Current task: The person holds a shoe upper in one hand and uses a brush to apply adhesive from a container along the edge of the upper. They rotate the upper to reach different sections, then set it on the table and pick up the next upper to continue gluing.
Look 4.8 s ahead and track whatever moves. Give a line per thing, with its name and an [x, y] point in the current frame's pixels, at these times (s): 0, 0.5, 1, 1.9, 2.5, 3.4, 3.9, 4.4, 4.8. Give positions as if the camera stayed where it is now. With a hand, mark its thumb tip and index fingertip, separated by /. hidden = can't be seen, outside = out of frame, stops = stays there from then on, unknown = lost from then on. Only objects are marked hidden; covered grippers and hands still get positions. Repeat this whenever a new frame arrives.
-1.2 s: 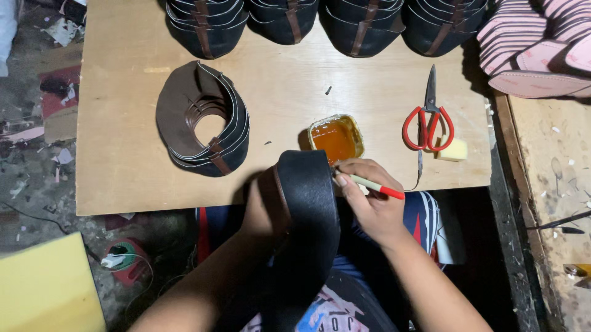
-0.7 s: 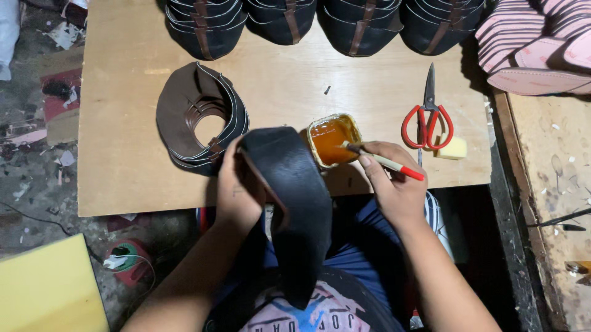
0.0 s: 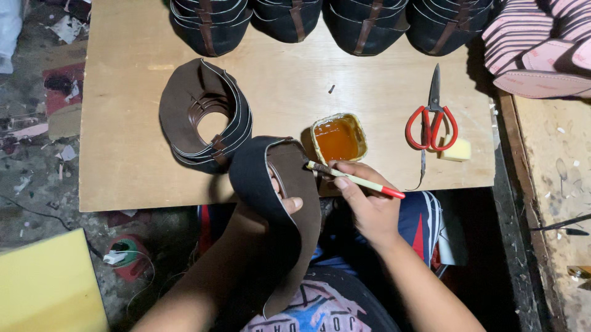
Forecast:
black shoe upper with brown lining: [282, 207] [290, 212] [277, 205] [258, 208] [286, 199] [290, 195] [283, 196] [273, 240] [274, 232]
glue brush with red-tipped handle: [356, 180] [350, 182] [361, 205] [351, 139] [404, 162] [377, 174] [376, 169] [388, 172] [376, 179]
left hand: [297, 204]/[294, 163] [299, 211]/[293, 181] [295, 209]/[302, 189] [280, 164]/[278, 156] [300, 185]/[302, 169] [313, 183]/[322, 189] [315, 185]/[326, 185] [310, 197]/[319, 183] [297, 187]/[300, 208]
right hand: [342, 184]/[342, 172] [331, 183]/[331, 175] [342, 205]/[341, 198] [340, 143]/[349, 129] [389, 159]/[387, 153] [369, 175]/[363, 165] [364, 175]/[360, 166] [374, 178]/[370, 167] [367, 181]/[362, 171]

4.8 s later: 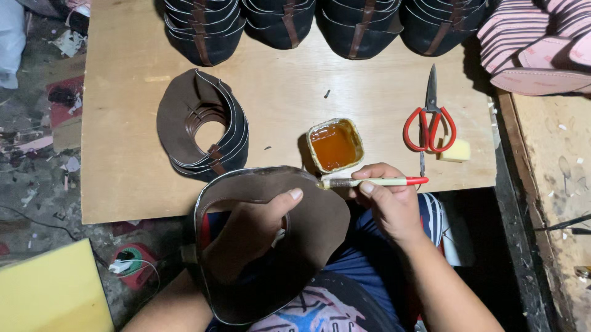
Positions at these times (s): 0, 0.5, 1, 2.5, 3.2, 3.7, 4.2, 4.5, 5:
black shoe upper with brown lining: [272, 240] [266, 244] [263, 236] [259, 252] [249, 252] [251, 251] [266, 260] [275, 243] [266, 239]
glue brush with red-tipped handle: [374, 183] [372, 185] [365, 191] [381, 180] [387, 193] [388, 188] [366, 180] [381, 171] [381, 182]
left hand: [294, 194]/[298, 215] [295, 192]/[308, 187] [299, 203]/[308, 204] [303, 208]/[312, 184] [288, 208]/[297, 190] [292, 209]/[301, 190] [296, 220]/[299, 201] [305, 203]/[308, 186] [306, 209]/[306, 198]
right hand: [366, 185]/[360, 175] [360, 191]/[354, 182] [347, 202]/[355, 180] [373, 186]/[369, 176] [367, 195]/[365, 187] [367, 193]/[365, 185] [342, 187]/[340, 176] [360, 174]/[357, 161] [362, 180]/[361, 173]

